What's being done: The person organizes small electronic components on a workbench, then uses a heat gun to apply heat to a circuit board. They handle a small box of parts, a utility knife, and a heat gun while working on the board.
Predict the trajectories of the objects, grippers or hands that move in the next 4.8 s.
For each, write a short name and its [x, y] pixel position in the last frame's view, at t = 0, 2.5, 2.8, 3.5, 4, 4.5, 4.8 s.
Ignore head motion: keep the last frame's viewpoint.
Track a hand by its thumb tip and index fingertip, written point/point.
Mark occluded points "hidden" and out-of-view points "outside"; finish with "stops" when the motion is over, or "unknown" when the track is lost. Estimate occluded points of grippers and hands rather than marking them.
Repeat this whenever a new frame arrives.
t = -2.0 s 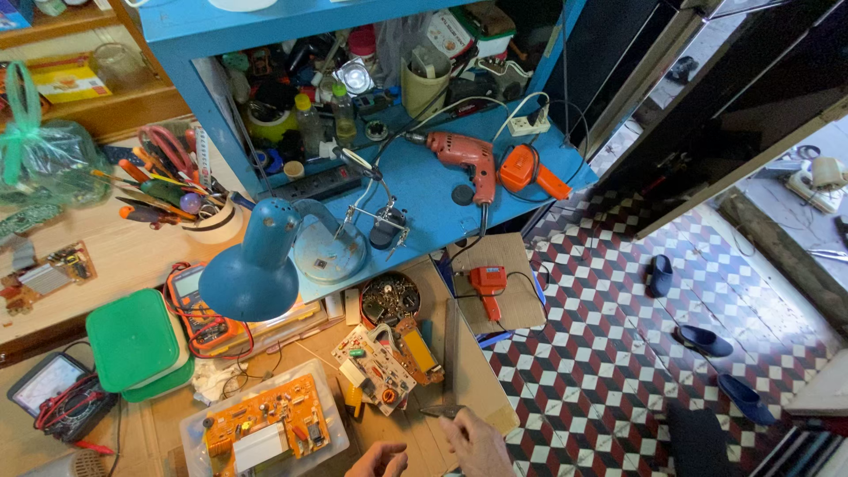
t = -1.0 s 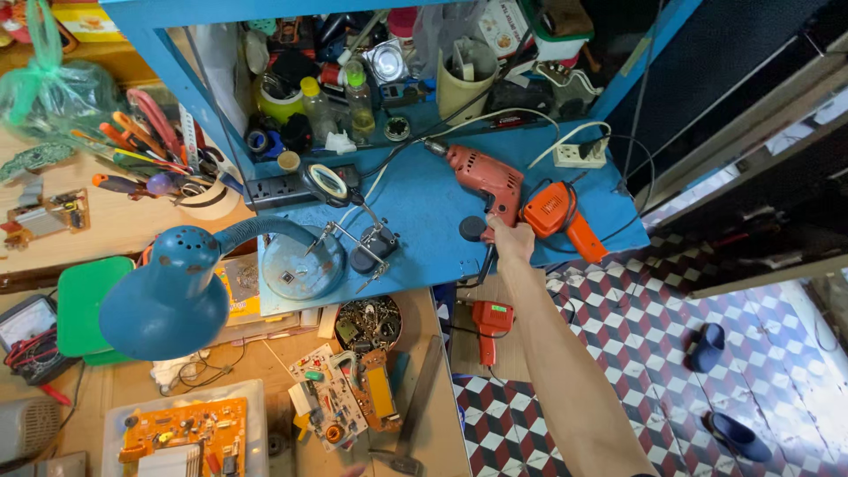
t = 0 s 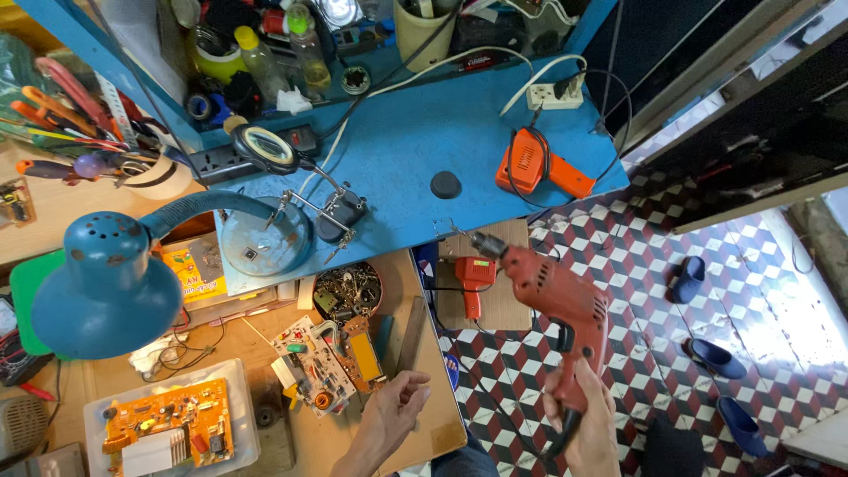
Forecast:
red electric drill: [563, 298] [530, 272] stops
small round cup of parts: [355, 80] [340, 72] [349, 49] [377, 392] [327, 475] [361, 401] [393, 346]
right hand: [585, 359]/[563, 363] [336, 74]/[348, 50] [336, 56]/[354, 26] [371, 420]/[362, 365] [363, 406]/[379, 381] [373, 374]/[389, 350] [384, 395]/[399, 343]

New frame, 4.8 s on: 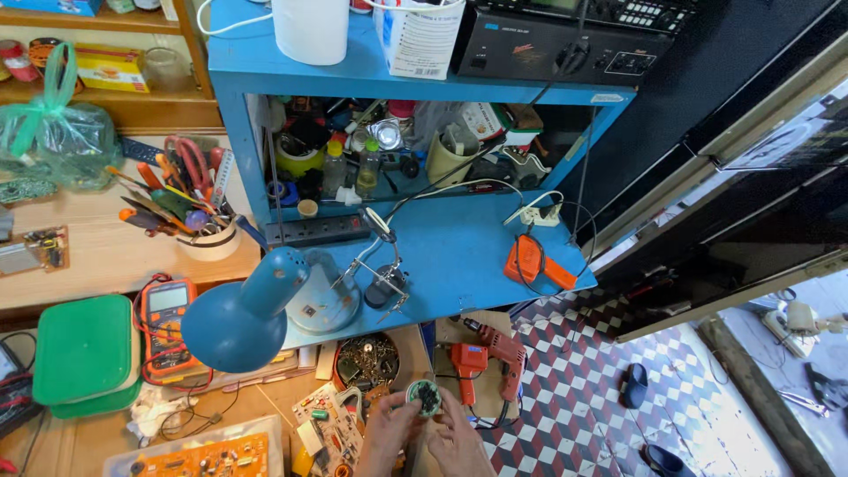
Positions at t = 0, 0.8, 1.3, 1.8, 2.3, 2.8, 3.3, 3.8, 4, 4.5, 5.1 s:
small round cup of parts: [424, 397] outside outside outside outside outside outside outside outside outside outside
brown circuit board with yellow display: [376, 433] [374, 453] [369, 452] [384, 447] [352, 452] [348, 451] [403, 449] [483, 283] [467, 291] [473, 302] [473, 302]
white circuit board with coil: [331, 427] [331, 427] [331, 427] [331, 427] [331, 427] [319, 441] [361, 434] [456, 265] [445, 262] [443, 274] [443, 274]
white and red printed box lid: hidden hidden hidden hidden hidden hidden [323, 470] [323, 470] [323, 470] [330, 454] outside
left hand: [415, 399]/[412, 393] outside outside outside outside outside outside outside outside outside outside
right hand: [433, 429]/[444, 386] outside/[388, 451] [370, 461]/[367, 453] [385, 459]/[385, 455] [341, 470]/[352, 462] [339, 471]/[341, 467] [394, 470]/[389, 461] [472, 280]/[471, 270] [474, 300]/[475, 303] [303, 458]/[378, 439] outside/[391, 454]

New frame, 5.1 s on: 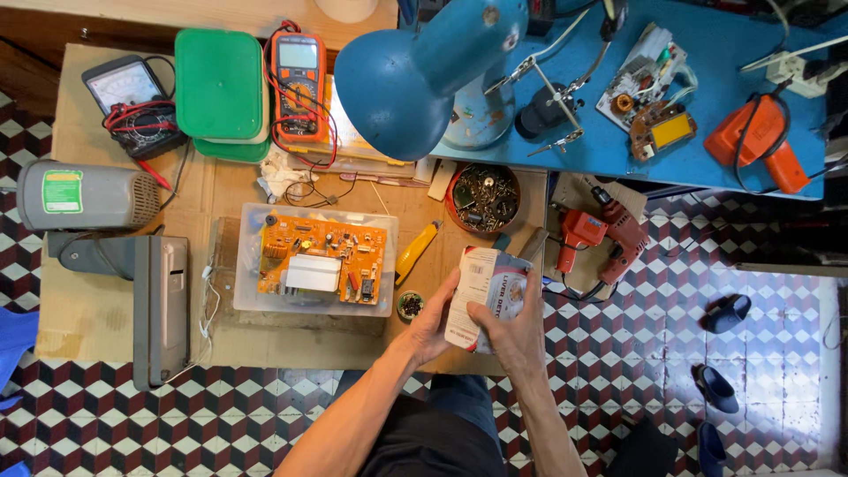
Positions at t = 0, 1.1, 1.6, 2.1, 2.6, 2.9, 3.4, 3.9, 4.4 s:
white and red printed box lid: [493, 299] [550, 285] [488, 193] [497, 198] stops
small cardboard parts box with solder spool: hidden [456, 297] [452, 313] [465, 319] [472, 281] [479, 285] [432, 263] [428, 257] [428, 257]
yellow utility knife: [416, 250] [416, 250] [416, 250] [416, 250] [416, 250] [436, 247] [446, 321] [487, 276] [488, 269]
hammer with wooden handle: [533, 246] [533, 246] [533, 246] [533, 246] [533, 246] [533, 246] [533, 246] [533, 246] [599, 279]
left hand: [452, 274]/[489, 281] [427, 272]/[473, 277] [424, 279]/[462, 280] [437, 289]/[467, 299] [436, 289]/[426, 267] [428, 265]/[420, 242] [460, 328]/[443, 305] [497, 291]/[484, 274] [502, 284]/[489, 268]
right hand: [471, 306]/[532, 266] [527, 291]/[595, 250] [474, 201]/[512, 153] [493, 338]/[493, 314] [496, 292]/[499, 266] [500, 293]/[510, 268] [456, 272]/[463, 246] [531, 278]/[544, 266] [568, 327]/[561, 313]

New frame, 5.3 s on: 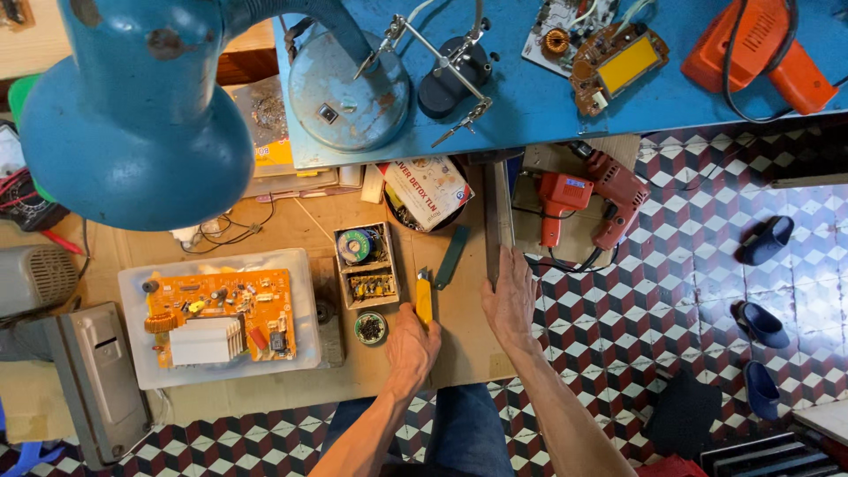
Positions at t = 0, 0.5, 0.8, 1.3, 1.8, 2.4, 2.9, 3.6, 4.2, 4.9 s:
white and red printed box lid: [428, 188] [428, 188] [428, 188] [428, 188] [428, 188] [428, 188] [403, 180] [437, 296] [414, 313] [423, 283]
small cardboard parts box with solder spool: [367, 265] [367, 265] [367, 265] [367, 265] [367, 265] [367, 265] [372, 261] [373, 303] [360, 307] [385, 291]
yellow utility knife: [424, 298] [398, 317] stops
hammer with wooden handle: [498, 225] [454, 271] stops
flat dark green strip: [450, 257] [457, 264] [422, 295] [406, 252] [452, 222] [432, 224] [426, 214] [418, 199] stops
left hand: [432, 322]/[412, 311] [401, 384]/[387, 350] [352, 400]/[342, 373] [327, 409]/[320, 383] [329, 394]/[325, 369] [329, 382]/[321, 357] [364, 295]/[286, 269] [384, 356]/[279, 350] [359, 373]/[246, 381] [384, 396]/[271, 369]
right hand: [485, 281]/[505, 247] [443, 290]/[464, 265] [416, 319]/[415, 294] [399, 293]/[400, 273] [434, 238]/[448, 227] [419, 228]/[432, 210] [352, 203]/[383, 149] [457, 344]/[428, 327] [411, 359]/[371, 360] [421, 335]/[386, 333]

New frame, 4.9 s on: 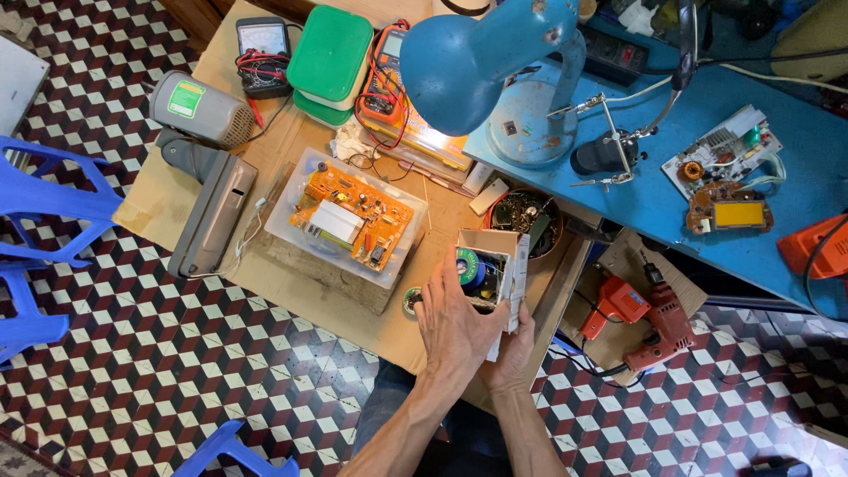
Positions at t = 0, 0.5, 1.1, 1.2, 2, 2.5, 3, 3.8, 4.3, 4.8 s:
white and red printed box lid: [511, 289] [502, 310] hidden hidden hidden hidden hidden hidden hidden [464, 245]
small cardboard parts box with solder spool: [480, 278] [471, 305] [441, 298] [444, 284] [457, 234] stops
left hand: [506, 309]/[444, 248] [491, 302]/[430, 263] [396, 295]/[420, 297] [400, 283]/[420, 283] [383, 334]/[392, 333] [512, 304]/[514, 324] [485, 287]/[494, 309] [550, 255]/[552, 279] [544, 299]/[537, 317] [559, 363]/[554, 369]
right hand: [524, 303]/[495, 290] [517, 317]/[486, 308] [492, 266]/[476, 275] [485, 265]/[480, 259] [524, 317]/[521, 314] [827, 271]/outside [821, 257]/outside [690, 277]/[697, 266] [613, 329]/[624, 335] [594, 310]/[598, 308]

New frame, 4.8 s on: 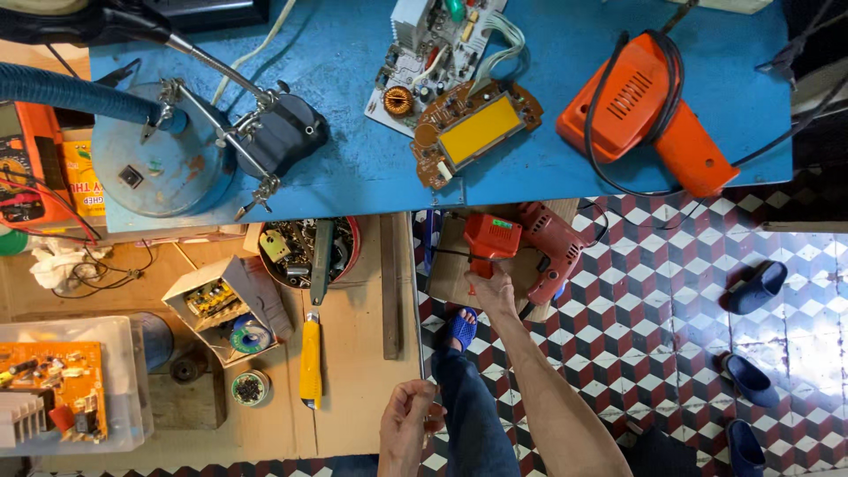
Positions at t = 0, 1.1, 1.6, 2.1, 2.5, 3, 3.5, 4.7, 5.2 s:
red soldering heat gun: [490, 240] [509, 459] outside outside outside outside outside outside [208, 367]
left hand: [427, 386]/[430, 391] [486, 447]/[477, 445] outside outside/[292, 455] [338, 407]/[363, 388] outside outside outside [259, 433]/[264, 389]
right hand: [468, 272]/[476, 264] outside outside outside outside outside outside [665, 362]/[662, 356] [481, 394]/[477, 379]

